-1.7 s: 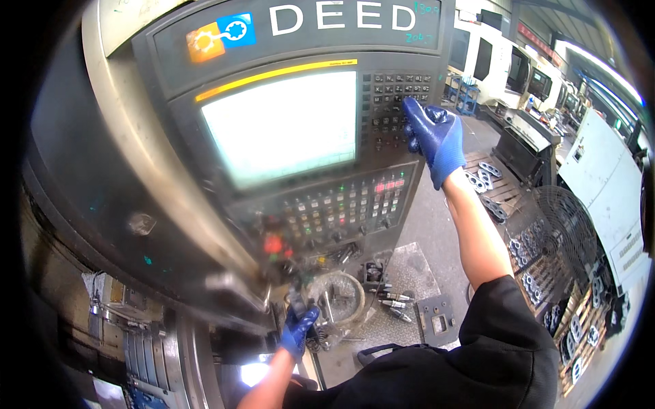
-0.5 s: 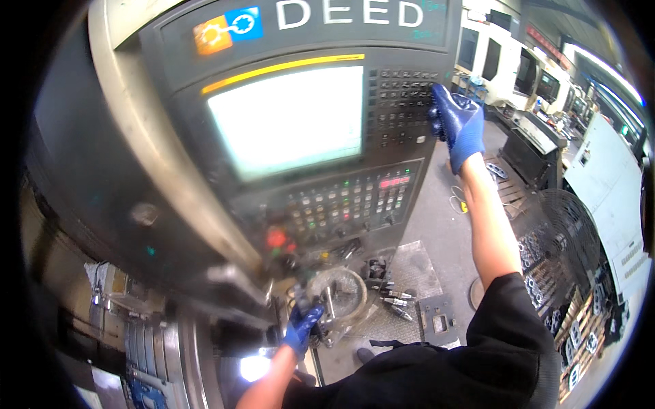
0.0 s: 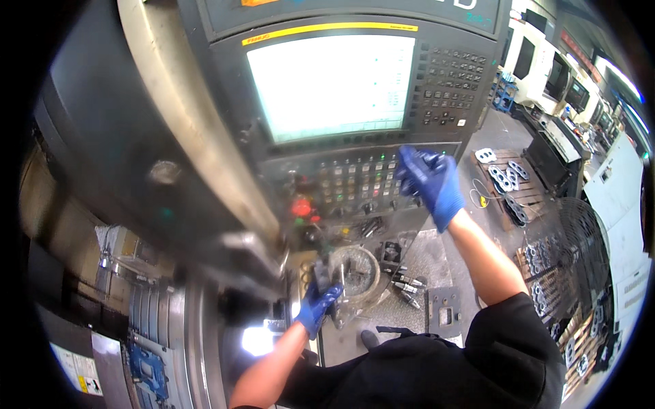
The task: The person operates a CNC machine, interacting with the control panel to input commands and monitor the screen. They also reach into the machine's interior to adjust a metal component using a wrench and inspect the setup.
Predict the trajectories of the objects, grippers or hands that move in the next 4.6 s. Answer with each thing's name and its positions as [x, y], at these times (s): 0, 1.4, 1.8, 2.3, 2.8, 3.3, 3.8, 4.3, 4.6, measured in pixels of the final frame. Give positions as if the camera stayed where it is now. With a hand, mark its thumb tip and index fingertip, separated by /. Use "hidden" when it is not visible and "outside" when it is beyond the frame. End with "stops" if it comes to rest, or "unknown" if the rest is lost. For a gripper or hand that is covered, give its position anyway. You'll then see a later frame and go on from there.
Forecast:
handheld CNC handwheel pendant: [321, 276] [318, 278] [318, 276] [316, 275] [315, 275] [314, 272] [321, 268] [329, 256] [326, 255]
left hand: [338, 289]/[332, 277] [337, 287]/[330, 275] [335, 287]/[327, 276] [334, 290]/[317, 278] [331, 285]/[327, 276] [332, 284]/[328, 275] [338, 284]/[329, 272] [341, 270]/[335, 265] [338, 267]/[333, 265]
right hand: [402, 149]/[397, 166] [336, 141]/[326, 163] [339, 194]/[333, 210] [342, 212]/[350, 215] [341, 202]/[340, 219] [343, 179]/[337, 202] [348, 180]/[343, 194] [358, 168]/[354, 182] [359, 169]/[353, 180]

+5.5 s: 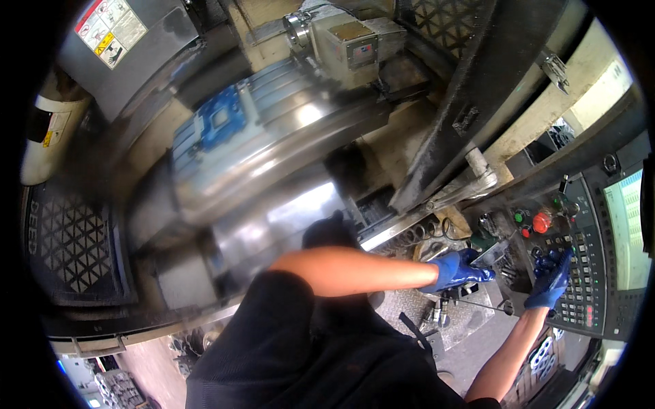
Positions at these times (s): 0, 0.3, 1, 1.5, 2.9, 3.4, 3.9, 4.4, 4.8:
handheld CNC handwheel pendant: [490, 255] [489, 257] [489, 297] [515, 327] [526, 320] stops
left hand: [491, 275]/[483, 259] [488, 276]/[484, 260] [458, 277]/[458, 270] [465, 279]/[470, 265] [421, 292]/[434, 273] [421, 293]/[434, 272] [421, 289]/[433, 270] stops
right hand: [571, 250]/[555, 252] [569, 248]/[554, 248] [446, 293]/[465, 275] [489, 316]/[498, 321] [533, 256]/[529, 245] [528, 257]/[523, 248] [607, 331]/[600, 325] unknown

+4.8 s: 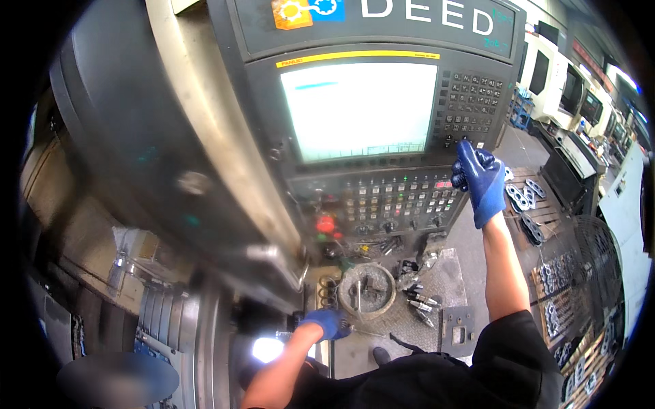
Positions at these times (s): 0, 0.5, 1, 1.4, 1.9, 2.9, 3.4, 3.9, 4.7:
right hand: [462, 143]/[458, 159] [480, 132]/[472, 145] [474, 100]/[470, 120] [489, 89]/[485, 110] [484, 82]/[481, 97] [464, 146]/[459, 159] stops

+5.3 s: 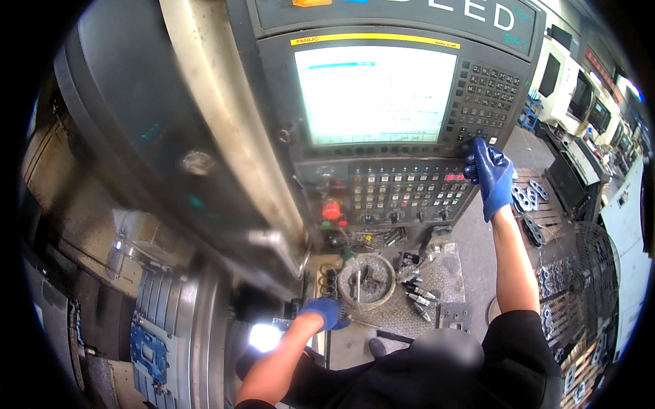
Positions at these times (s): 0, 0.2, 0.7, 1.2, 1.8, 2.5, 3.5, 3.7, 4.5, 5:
left hand: [349, 321]/[340, 304] [348, 320]/[340, 304] [348, 321]/[340, 305] [350, 321]/[345, 303] [360, 330]/[352, 315] [359, 323]/[355, 312] [354, 322]/[343, 312] [355, 319]/[351, 315] [369, 305]/[367, 294] [371, 306]/[369, 294]
right hand: [476, 141]/[471, 153] [476, 141]/[470, 153] [477, 141]/[471, 152] [383, 219]/[369, 231] [402, 223]/[381, 228] [333, 269]/[330, 242] [403, 231]/[398, 233] [409, 222]/[410, 211] [416, 199]/[415, 199] [414, 198]/[410, 203]

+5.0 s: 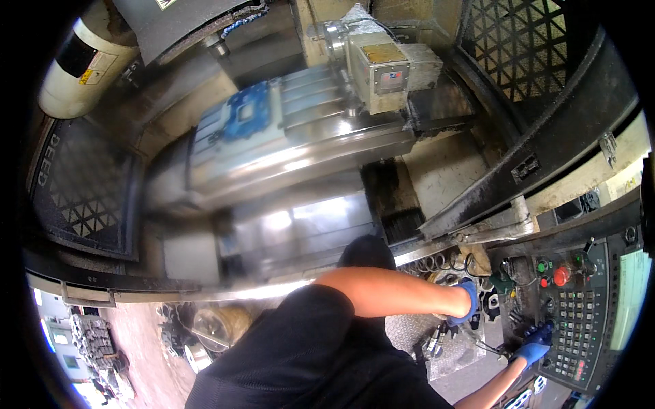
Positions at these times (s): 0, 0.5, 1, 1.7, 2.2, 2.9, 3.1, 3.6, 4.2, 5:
left hand: [449, 321]/[458, 312] [449, 320]/[459, 311] [451, 318]/[461, 308] [451, 318]/[460, 309] [453, 315]/[458, 309] [449, 320]/[458, 311] [448, 318]/[457, 311] [448, 319]/[457, 312] [445, 311]/[448, 305] [443, 314]/[451, 299]
right hand: [550, 325]/[543, 321] [547, 325]/[546, 322] [549, 325]/[544, 323] [549, 325]/[543, 324] [547, 325]/[543, 323] [551, 325]/[542, 324] [549, 325]/[545, 329] [549, 325]/[545, 330] [538, 326]/[538, 325] [534, 340]/[537, 331]

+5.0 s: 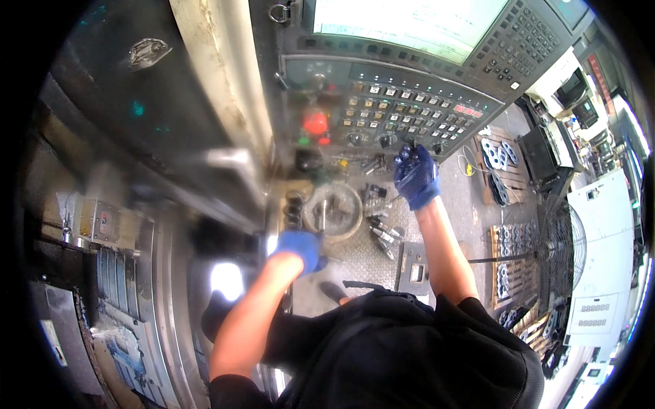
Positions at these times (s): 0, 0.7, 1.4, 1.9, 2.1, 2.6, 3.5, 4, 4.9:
left hand: [325, 258]/[315, 241] [323, 258]/[313, 240] [325, 257]/[316, 251] [329, 251]/[319, 233] [327, 251]/[319, 232] [327, 249]/[325, 245] [345, 231]/[345, 217] [344, 230]/[344, 217] [349, 226]/[348, 213]
right hand: [412, 151]/[403, 145] [414, 113]/[399, 125] [391, 147]/[393, 147] [422, 131]/[408, 149] [429, 114]/[413, 136] [405, 155]/[407, 145] [414, 128]/[418, 130] [415, 125]/[411, 131] [417, 124]/[409, 124]

